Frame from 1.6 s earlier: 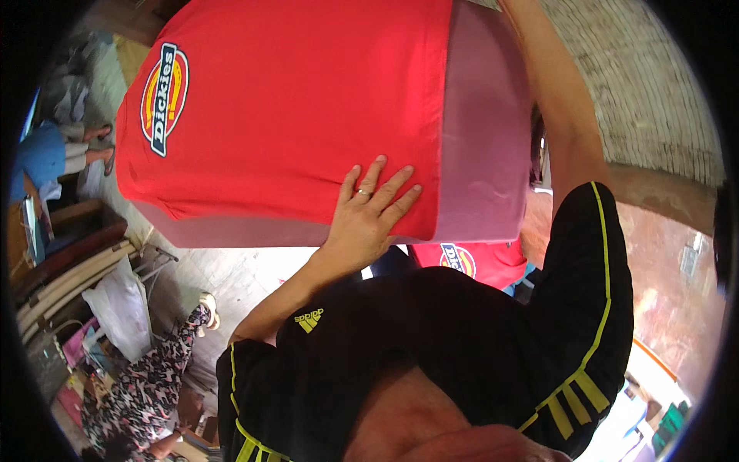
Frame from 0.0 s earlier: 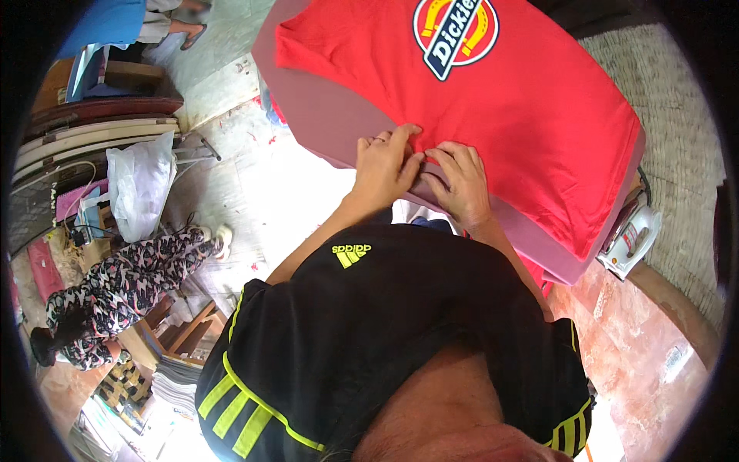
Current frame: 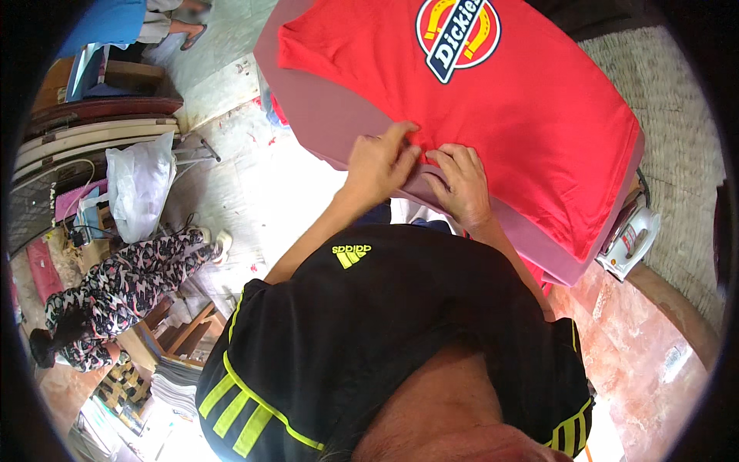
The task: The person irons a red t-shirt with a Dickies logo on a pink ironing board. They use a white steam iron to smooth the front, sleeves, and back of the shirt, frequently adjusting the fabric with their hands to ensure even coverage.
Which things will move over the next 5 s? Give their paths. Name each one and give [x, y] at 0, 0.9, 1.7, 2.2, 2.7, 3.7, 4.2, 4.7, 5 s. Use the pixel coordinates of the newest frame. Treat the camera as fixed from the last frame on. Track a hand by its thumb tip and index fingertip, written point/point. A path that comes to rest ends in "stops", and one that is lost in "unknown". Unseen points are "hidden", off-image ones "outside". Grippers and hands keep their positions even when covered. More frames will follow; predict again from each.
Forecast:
red Dickies t-shirt: [493, 100] [450, 68] [456, 97] [464, 98] [474, 94] [474, 94] [474, 94] [476, 82] [478, 82]
left hand: [413, 150]/[408, 129] [281, 41]/[271, 50] [365, 75]/[359, 43] [408, 153]/[414, 145] [448, 125]/[445, 102] [452, 64]/[438, 19] [396, 7]/outside [292, 35]/[265, 34] [277, 42]/[267, 40]
right hand: [431, 172]/[433, 155] outside [378, 58]/[371, 37] [446, 127]/[455, 107] [526, 143]/[557, 125] [489, 93]/[527, 73] [481, 61]/[511, 40] [348, 69]/[335, 62] [306, 67]/[293, 53]

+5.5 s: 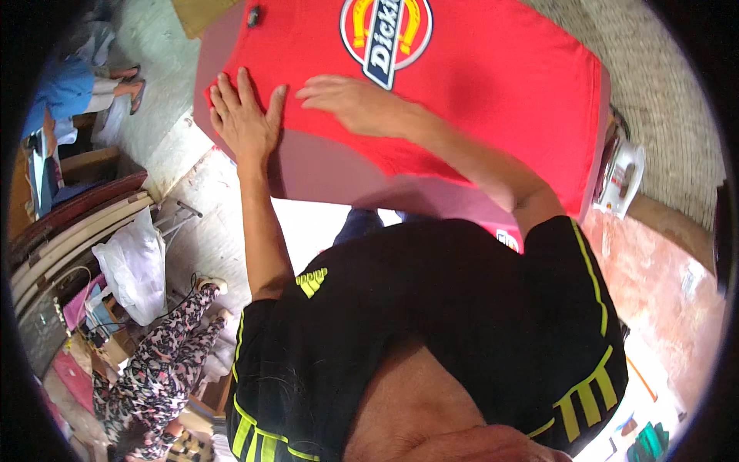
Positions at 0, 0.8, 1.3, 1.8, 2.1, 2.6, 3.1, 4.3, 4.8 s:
red Dickies t-shirt: [433, 87] [434, 95] [450, 89] [450, 89] [450, 89] [458, 80] [437, 77] stops
white steam iron: [620, 173] [620, 173] [620, 173] [620, 173] [620, 173] [620, 173] [620, 173] [560, 62] [584, 180]
left hand: [279, 86]/[243, 68] [394, 180]/[395, 171] [435, 166]/[432, 127] [503, 32]/outside [566, 100]/[576, 80] [582, 106]/[589, 98] [572, 166]/[584, 135] [517, 189]/[515, 130] [510, 182]/[510, 122]
right hand: [333, 107]/[307, 101] [402, 159]/[410, 113] [479, 117]/[501, 82] [560, 73]/[585, 64] [557, 162]/[580, 146] [562, 203]/[577, 196] [619, 189]/[631, 186] [571, 29]/[583, 30] [598, 169]/[607, 158]

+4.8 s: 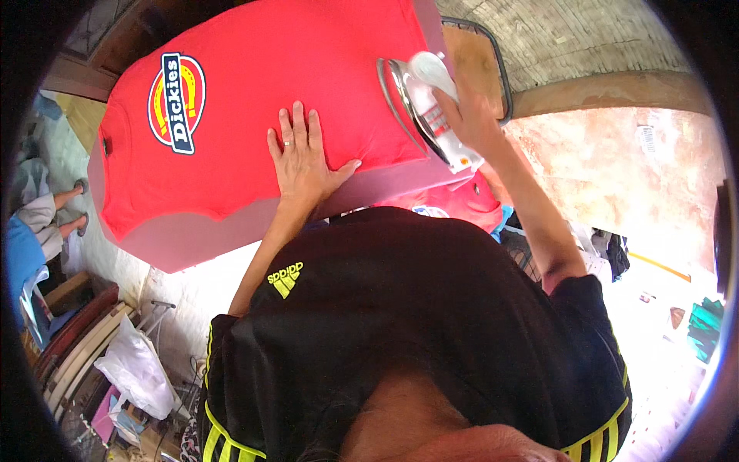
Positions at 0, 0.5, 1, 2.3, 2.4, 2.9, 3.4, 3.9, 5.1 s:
red Dickies t-shirt: [260, 104] [260, 104] [260, 104] [260, 104] [260, 104] [260, 104] [260, 104] [260, 104] [265, 123]
white steam iron: [433, 110] [413, 9] [378, 103] [338, 20] [379, 15] [304, 106] [430, 108] [330, 135] [308, 138]
left hand: [354, 161]/[311, 109] [355, 167]/[319, 113] [352, 169]/[309, 127] [266, 148]/[225, 120] [282, 157]/[242, 123] [276, 164]/[235, 145] [275, 167]/[229, 152] [262, 174]/[221, 166] [238, 214]/[231, 207]
right hand: [433, 88]/[444, 70] outside [370, 75]/[388, 72] outside outside [295, 85]/[311, 71] [434, 86]/[442, 73] [319, 120]/[331, 107] [321, 130]/[320, 112]

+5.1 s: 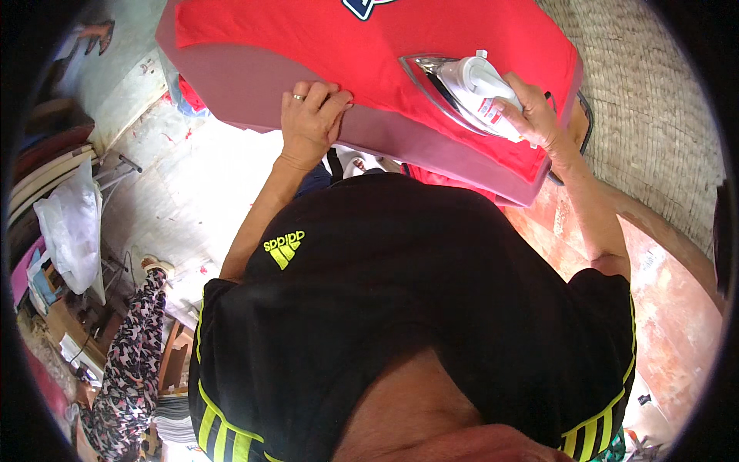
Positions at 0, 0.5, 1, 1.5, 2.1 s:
red Dickies t-shirt: [398, 46] [397, 46] [410, 36] [433, 35] [414, 28]
white steam iron: [473, 98] [452, 101] [425, 102] [466, 132] [332, 53]
left hand: [345, 105]/[349, 95] [336, 108]/[345, 101] [336, 100]/[342, 94] [244, 8]/[201, 10] [202, 10]/[193, 27]
right hand: [492, 103]/[495, 89] [487, 118]/[480, 87] [460, 116]/[458, 93] [482, 129]/[482, 120] [336, 51]/[352, 44]

